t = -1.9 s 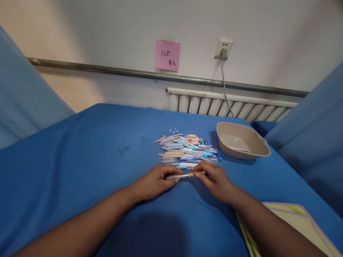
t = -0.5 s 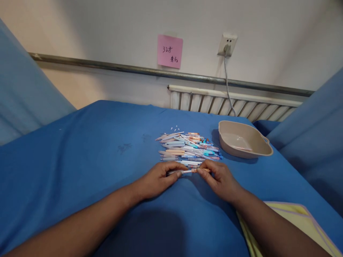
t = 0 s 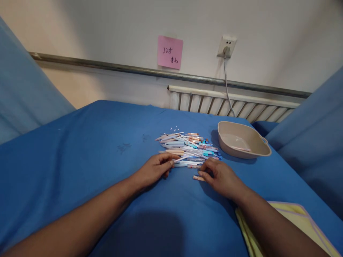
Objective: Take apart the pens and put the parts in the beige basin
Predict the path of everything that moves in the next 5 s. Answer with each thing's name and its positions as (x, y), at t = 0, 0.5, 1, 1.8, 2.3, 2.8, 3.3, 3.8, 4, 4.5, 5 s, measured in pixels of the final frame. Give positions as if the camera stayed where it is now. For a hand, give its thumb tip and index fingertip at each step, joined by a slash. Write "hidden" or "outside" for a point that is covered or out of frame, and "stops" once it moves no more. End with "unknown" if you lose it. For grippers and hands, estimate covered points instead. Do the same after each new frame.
pale pink pen barrel: (174, 162) (178, 164) (176, 165) (176, 170) (178, 172) (177, 173) (182, 171) (183, 173) (178, 174) (180, 172) (181, 174)
pink patterned pen upper barrel: (194, 166) (198, 166) (203, 161) (198, 169) (199, 170) (196, 173) (198, 172) (198, 172) (199, 175) (200, 171) (199, 175)
left hand: (177, 162)/(181, 159) (180, 166)/(181, 165) (178, 166)/(181, 166) (180, 171)/(185, 171) (184, 175)/(187, 174) (184, 175)/(187, 175) (183, 174)/(186, 173) (183, 174)/(183, 175) stops
right hand: (201, 172)/(203, 174) (204, 170)/(200, 168) (206, 162)/(202, 163) (200, 169)/(196, 171) (198, 175)/(196, 171) (197, 176)/(197, 176) (198, 175)/(198, 176) (195, 173)/(196, 176) (192, 176)/(193, 171) (193, 175)/(193, 171) (196, 177)/(194, 176)

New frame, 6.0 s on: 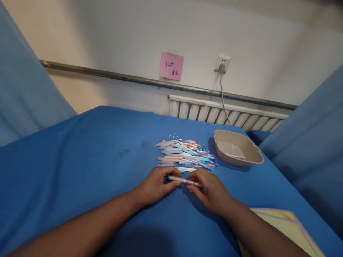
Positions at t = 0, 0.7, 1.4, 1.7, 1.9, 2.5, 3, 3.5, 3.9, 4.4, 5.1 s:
pale pink pen barrel: (176, 178) (230, 144) (229, 152) stops
pink patterned pen upper barrel: (192, 183) (239, 145) (238, 154) stops
light blue pen barrel: hidden (184, 165) (184, 165) (184, 165) (184, 165) hidden hidden hidden (174, 167) (175, 169) (183, 177)
white pen refill: hidden hidden hidden hidden (189, 170) (185, 171) (185, 171) (186, 172) (198, 160) (199, 164) (193, 172)
light blue pen barrel: hidden (174, 170) (174, 170) (174, 170) (174, 170) (178, 172) (176, 178) (176, 180) (177, 172) (173, 178) hidden
left hand: (180, 183)/(181, 182) (180, 177)/(181, 178) (173, 166)/(175, 167) (166, 159)/(168, 159) (167, 164)/(169, 165) (173, 177)/(176, 174) (174, 179)/(173, 178) (177, 180)/(176, 181) (176, 173)/(177, 173) (175, 170)/(175, 171) (182, 180)/(185, 183)
right hand: (190, 187)/(188, 182) (234, 148)/(233, 148) (231, 147)/(229, 143) (202, 164)/(200, 163) (193, 186)/(192, 181) (193, 176)/(190, 174) (193, 183)/(194, 176) (193, 176)/(190, 175) (207, 158)/(206, 161) (210, 160)/(209, 163) (200, 169)/(192, 169)

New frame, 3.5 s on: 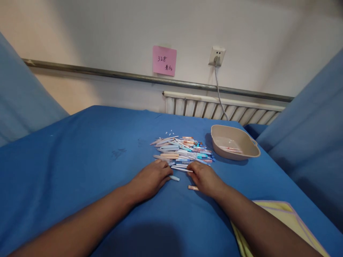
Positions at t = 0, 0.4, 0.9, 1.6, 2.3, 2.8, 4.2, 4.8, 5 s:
orange pen upper barrel: (194, 188) (194, 188) (194, 188) (194, 188) (194, 188) (194, 174) (191, 175) (189, 182) (191, 186)
light blue pen barrel: hidden (169, 166) (170, 167) (178, 176) (173, 177) (173, 172) (173, 178) stops
white pen refill: (182, 169) (194, 157) (194, 161) (188, 170) (184, 169) (183, 168) hidden hidden hidden
light blue pen barrel: (173, 178) (174, 170) (172, 175) stops
left hand: (174, 178)/(172, 179) (172, 171)/(173, 171) (171, 168)/(171, 169) (178, 178)/(181, 181) (177, 176)/(180, 179) (176, 174)/(176, 172) (177, 180)/(181, 179) stops
right hand: (190, 173)/(188, 172) (203, 155)/(202, 158) (206, 156)/(206, 159) (195, 166)/(188, 166) (192, 181)/(191, 177) (194, 175)/(193, 175) (192, 180)/(189, 171) (191, 180)/(189, 162) (192, 176)/(188, 166)

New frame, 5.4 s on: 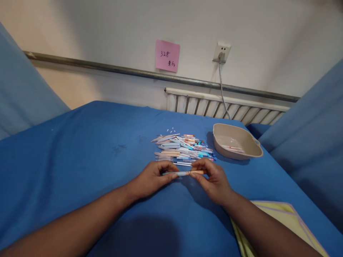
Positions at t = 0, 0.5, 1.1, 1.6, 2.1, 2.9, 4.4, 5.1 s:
orange pen upper barrel: (196, 173) (195, 175) (191, 183) (189, 177) (187, 175) (187, 170) (185, 171) (187, 173)
light blue pen barrel: (178, 173) (181, 180) (178, 188) (176, 183) (175, 179) (176, 175) (173, 176) (175, 178)
left hand: (179, 176)/(180, 176) (183, 187)/(183, 188) (186, 193)/(187, 195) (185, 186)/(182, 190) (183, 183)/(184, 182) (181, 176)/(182, 180) (181, 178)/(181, 178) (181, 178)/(181, 182)
right hand: (193, 174)/(192, 168) (189, 182)/(189, 173) (182, 189)/(190, 189) (204, 169)/(204, 172) (214, 160)/(214, 158) (217, 161)/(217, 159) (202, 171)/(196, 166) (202, 167)/(194, 165)

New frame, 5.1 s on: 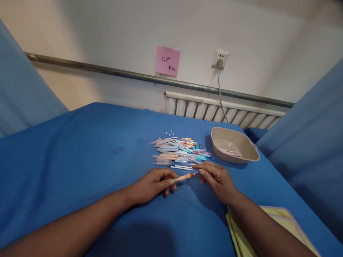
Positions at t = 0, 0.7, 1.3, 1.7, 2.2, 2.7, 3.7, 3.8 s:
orange pen upper barrel: (185, 177) (185, 179) (186, 177) (184, 176) (184, 177) (185, 177) (196, 151) (211, 142)
light blue pen barrel: (173, 181) (173, 183) (174, 181) (173, 181) (172, 181) (173, 181) (187, 158) (200, 147)
small blue pen cap: (197, 173) (197, 175) (200, 171) (196, 170) (196, 172) (198, 175) (206, 143) (224, 136)
left hand: (179, 182)/(179, 186) (179, 183)/(180, 187) (179, 181)/(179, 187) (179, 180)/(179, 185) (179, 180)/(179, 184) (179, 181)/(179, 185) (194, 158)/(191, 159) (206, 149)/(203, 150)
right hand: (200, 171)/(192, 169) (199, 170)/(204, 184) (206, 164)/(195, 164) (198, 168)/(197, 169) (197, 169)/(202, 177) (200, 167)/(202, 181) (181, 206)/(182, 205) (181, 203)/(181, 200)

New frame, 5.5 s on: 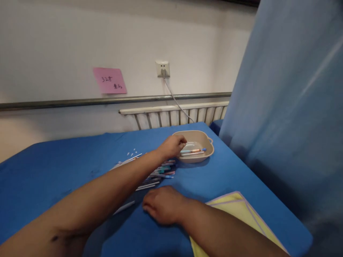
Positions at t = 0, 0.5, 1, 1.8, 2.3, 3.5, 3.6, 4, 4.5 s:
light blue pen barrel: (124, 207) (124, 207) (128, 220) (123, 205) (113, 201) (118, 205) (119, 206) (120, 207) (117, 205)
white pen refill: (142, 197) (142, 197) (140, 203) (143, 196) (140, 196) (138, 201) (136, 203) (132, 209) (137, 205)
left hand: (184, 146)/(186, 145) (114, 205)/(119, 202) (119, 227)/(121, 225) (120, 214)/(122, 207) (114, 204)/(115, 208) (117, 211)/(119, 212) (118, 211)/(120, 212) (120, 212)/(121, 215) (114, 208)/(121, 202)
right hand: (144, 212)/(145, 209) (158, 187)/(154, 187) (151, 200)/(148, 201) (151, 201)/(151, 203) (147, 193)/(151, 198) (148, 199)/(149, 202) (147, 200)/(148, 204) (141, 209)/(141, 215) (141, 208)/(144, 212)

